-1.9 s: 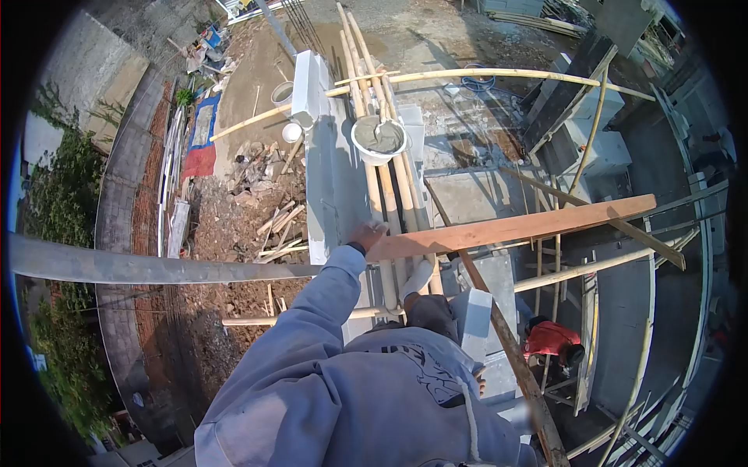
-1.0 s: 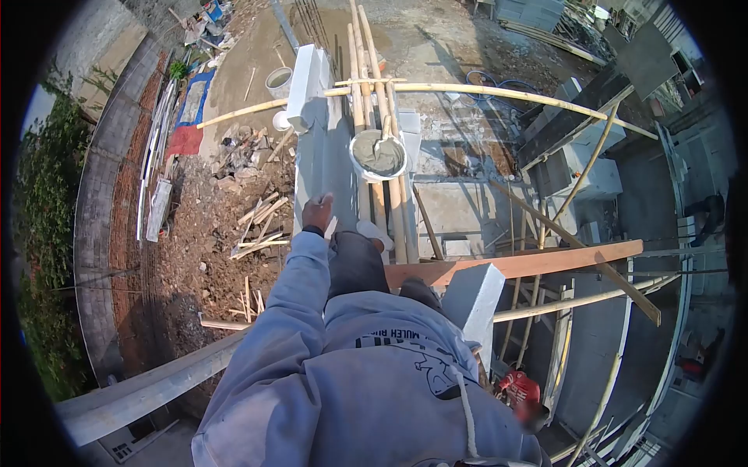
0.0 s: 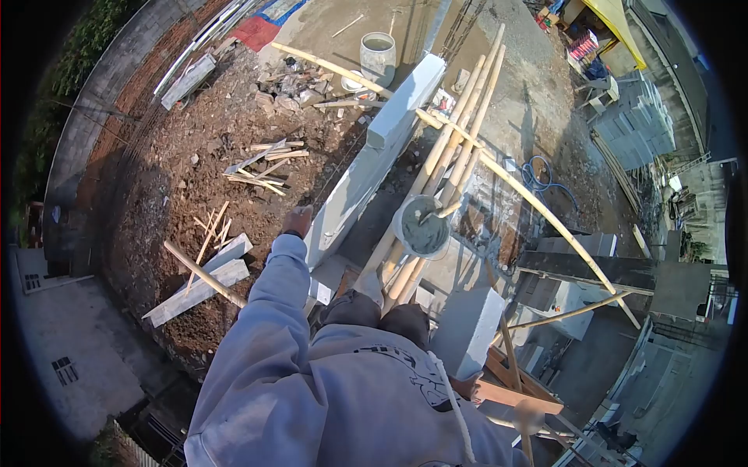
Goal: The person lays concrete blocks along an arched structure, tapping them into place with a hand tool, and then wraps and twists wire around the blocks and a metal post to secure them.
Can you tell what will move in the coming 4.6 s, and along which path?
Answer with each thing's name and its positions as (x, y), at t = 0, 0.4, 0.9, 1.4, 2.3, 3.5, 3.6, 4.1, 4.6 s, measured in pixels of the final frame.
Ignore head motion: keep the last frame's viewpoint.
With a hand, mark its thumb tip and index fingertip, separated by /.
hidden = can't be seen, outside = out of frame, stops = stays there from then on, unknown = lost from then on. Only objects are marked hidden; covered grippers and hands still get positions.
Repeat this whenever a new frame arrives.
light grey concrete block: hidden (463, 270) (392, 231) (363, 220) (336, 210) (338, 200) (336, 197) (338, 197) (340, 204)
left hand: (309, 208)/(309, 212) (311, 262)/(311, 268) (307, 287)/(327, 286) (314, 290)/(328, 284) (293, 260)/(299, 260) (287, 253)/(296, 254) (287, 254)/(297, 255) (283, 253)/(295, 258) (279, 255)/(294, 264)

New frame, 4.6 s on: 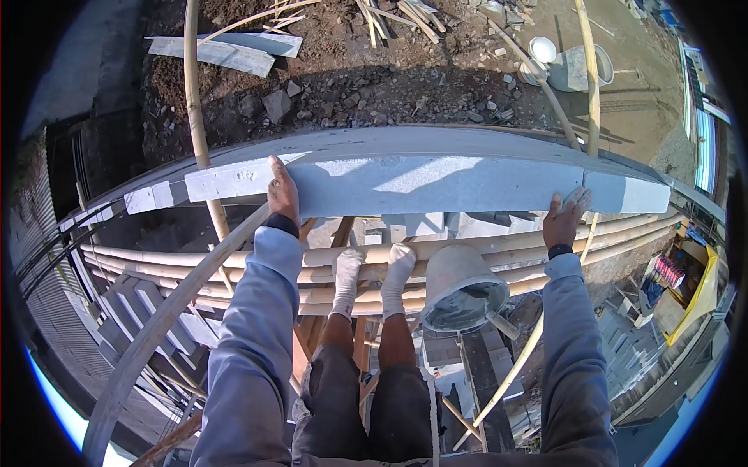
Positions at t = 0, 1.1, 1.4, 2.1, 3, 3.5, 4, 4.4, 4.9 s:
light grey concrete block: (435, 183) (454, 180) (454, 181) (458, 178) (451, 177) (448, 177) stops
left hand: (269, 157)/(283, 176) (302, 163)/(279, 169) (301, 164)/(278, 168) (303, 155)/(282, 165) (299, 157)/(272, 166) (297, 158)/(272, 167) (304, 158)/(268, 166) stops

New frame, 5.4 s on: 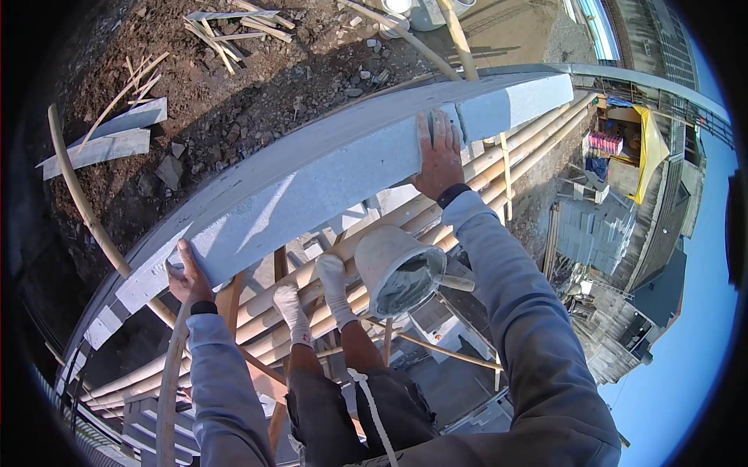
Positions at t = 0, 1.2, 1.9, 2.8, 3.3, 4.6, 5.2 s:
light grey concrete block: (318, 187) (273, 216) (289, 165) (248, 188) stops
mortar-stained metal hatchet: hidden (245, 402) (245, 402) (253, 433) (252, 404) (261, 448) (400, 338)
left hand: (183, 241)/(167, 260) (202, 286)/(199, 286) (264, 400)/(263, 402) (254, 413)/(257, 414) (255, 385)/(262, 392) (283, 465)/(296, 459) (257, 379)/(235, 365)
right hand: (410, 173)/(424, 114) (413, 157)/(428, 120) (430, 137)/(435, 116) (365, 180)/(345, 152) (368, 238)/(363, 219) (254, 458)/(268, 439) (396, 354)/(397, 342)

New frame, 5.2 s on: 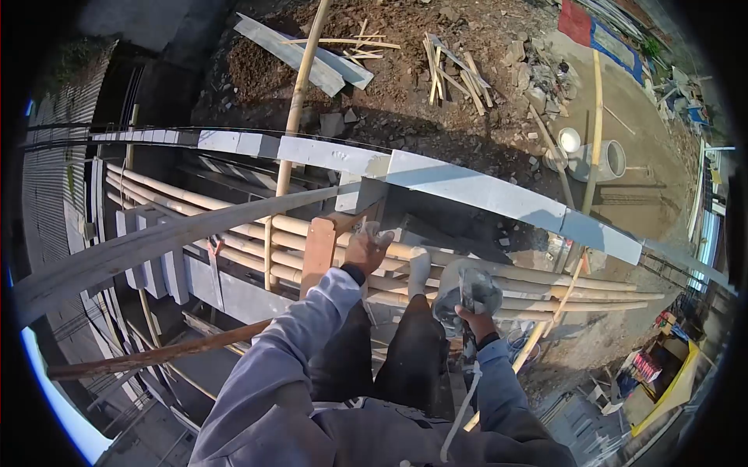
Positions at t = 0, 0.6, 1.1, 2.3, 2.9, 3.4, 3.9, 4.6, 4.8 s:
light grey concrete block: (479, 190) (487, 185) (502, 182) (484, 193) (485, 192) (484, 193) (480, 194) (486, 192) (489, 192)
mortar-stained metal hatchet: (467, 298) (507, 270) (552, 229) (551, 175) (541, 181) (538, 180) (520, 172) (535, 150) (538, 155)
left hand: (389, 237)/(375, 226) (425, 178)/(386, 159) (460, 199)/(461, 173) (500, 224)/(510, 212) stops
right hand: (455, 309)/(458, 305) (491, 300)/(500, 296) (532, 254)/(547, 253) (571, 190)/(573, 192) (561, 189)/(562, 191) (558, 191)/(560, 192) (544, 185)/(544, 185) (548, 172)/(555, 175) (559, 181)/(559, 173)

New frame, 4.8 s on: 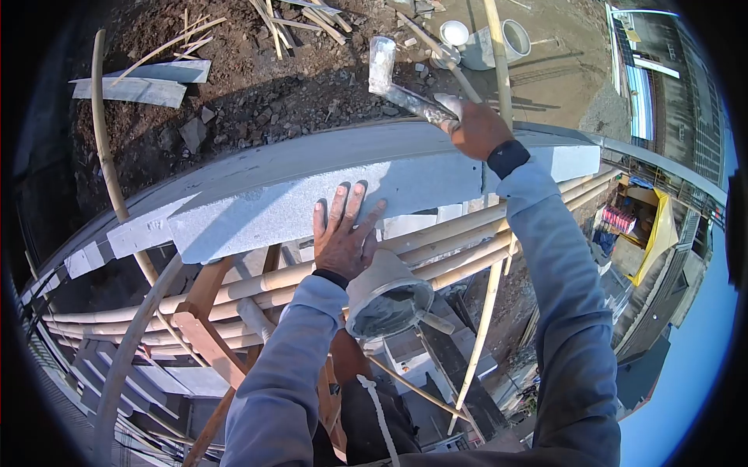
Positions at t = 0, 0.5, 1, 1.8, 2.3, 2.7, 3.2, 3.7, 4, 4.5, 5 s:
light grey concrete block: (327, 198) (339, 199) (349, 205) (324, 200) (303, 209) (299, 206) (291, 206) (299, 202) (300, 205) (303, 203) (265, 211)
mortar-stained metal hatchet: (397, 86) (481, 224) (443, 192) (442, 206) (443, 209) (356, 234) (389, 264) (351, 263) (311, 247) (311, 240) (203, 110)
left hand: (370, 234)/(381, 207) (369, 235)/(382, 206) (368, 235)/(383, 206) (371, 236)/(383, 206) (194, 245)/(165, 242) (210, 248)/(190, 245) stops
right hand: (453, 119)/(449, 102) (430, 268)/(431, 265) (418, 250)/(421, 244) (399, 253)/(401, 260) (406, 253)/(410, 262) (345, 283)/(350, 293) (341, 287)/(346, 293) (312, 293)/(320, 288) (315, 292)/(323, 292) (313, 293)/(320, 293) (249, 174)/(271, 144)

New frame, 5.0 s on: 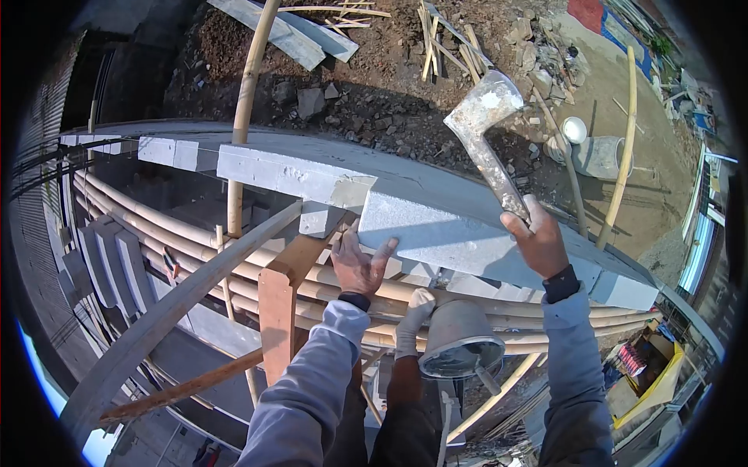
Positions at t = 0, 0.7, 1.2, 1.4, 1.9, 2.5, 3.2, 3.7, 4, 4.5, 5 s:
light grey concrete block: (473, 243) (417, 234) (424, 232) (422, 236) (422, 236) (467, 240) (486, 249) (513, 256) (523, 262) stops
mortar-stained metal hatchet: (482, 131) (403, 165) (398, 163) (417, 126) (418, 134) (497, 316) (471, 288) (503, 326) (562, 356) (559, 305) (543, 302)
left hand: (396, 244)/(361, 224) (395, 244)/(354, 229) (393, 244)/(352, 227) (393, 243)/(352, 226) (393, 244)/(354, 228) (396, 247)/(359, 228) (392, 242)/(359, 231) (429, 265)/(419, 229) (507, 305)/(526, 278) (496, 298)/(519, 277) (493, 298)/(519, 276)
right hand: (509, 216)/(522, 200) (437, 185)/(441, 167) (439, 189)/(441, 166) (449, 169)/(459, 153) (460, 198)/(473, 190) (447, 310)/(449, 311) (445, 315)/(447, 314) (483, 350)/(484, 351) (540, 361)/(537, 358) (538, 328)/(532, 327) (528, 322)/(524, 320)

